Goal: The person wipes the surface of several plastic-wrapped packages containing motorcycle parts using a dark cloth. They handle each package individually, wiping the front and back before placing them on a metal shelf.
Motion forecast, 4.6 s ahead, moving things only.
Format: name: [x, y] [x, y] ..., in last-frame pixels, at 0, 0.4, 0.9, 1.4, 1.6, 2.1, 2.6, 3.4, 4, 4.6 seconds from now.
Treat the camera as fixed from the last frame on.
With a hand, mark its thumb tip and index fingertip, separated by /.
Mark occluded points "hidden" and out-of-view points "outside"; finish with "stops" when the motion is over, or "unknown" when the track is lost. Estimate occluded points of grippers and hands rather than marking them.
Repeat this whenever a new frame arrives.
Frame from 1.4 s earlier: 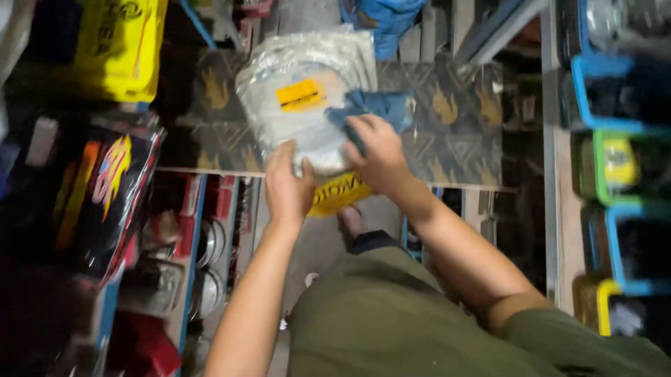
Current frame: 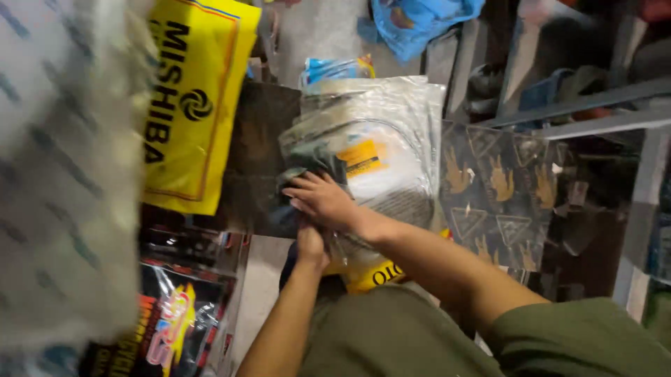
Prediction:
dark blue cloth: [310, 176] [358, 218] [365, 247] [518, 194] [510, 193] [384, 119] [380, 94] [403, 254] [405, 237] [520, 154]
clear Makoto cable package with yellow header: [362, 188] [366, 176] [343, 168] [410, 228] [380, 207] [375, 198] [378, 200] [385, 188] [388, 180] [399, 196]
left hand: [313, 217]/[316, 205] [312, 203]/[298, 189] [296, 204]/[282, 194] [407, 242]/[385, 199] [403, 230]/[375, 203] [390, 254]/[367, 225] [392, 254]/[367, 225] [393, 240]/[369, 214] [368, 219]/[363, 225] [431, 233]/[411, 205]
right hand: [298, 197]/[292, 184] [347, 251]/[339, 232] [383, 266]/[365, 260] [526, 209]/[522, 198] [500, 224]/[500, 213] [352, 155]/[350, 132] [360, 127]/[360, 113] [399, 281]/[394, 272] [397, 271]/[399, 265] [496, 175]/[492, 192]

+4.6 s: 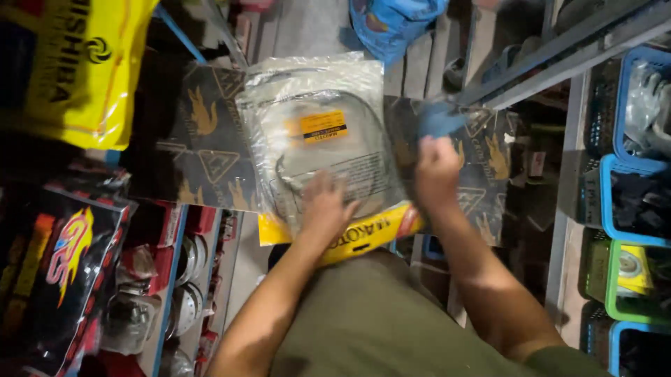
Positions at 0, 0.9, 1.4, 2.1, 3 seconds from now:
dark blue cloth: [440, 120] [355, 92] [316, 96] [401, 181] [240, 150]
clear Makoto cable package with yellow header: [327, 162] [317, 163] [309, 169] [321, 148] [321, 170]
left hand: [358, 199]/[341, 173] [329, 220]/[296, 185] [314, 211]/[285, 184] [292, 176]/[264, 165] [285, 197]/[283, 199]
right hand: [419, 142]/[418, 160] [339, 90]/[353, 68] [303, 108]/[307, 72] [386, 198]/[383, 170] [245, 155]/[225, 135]

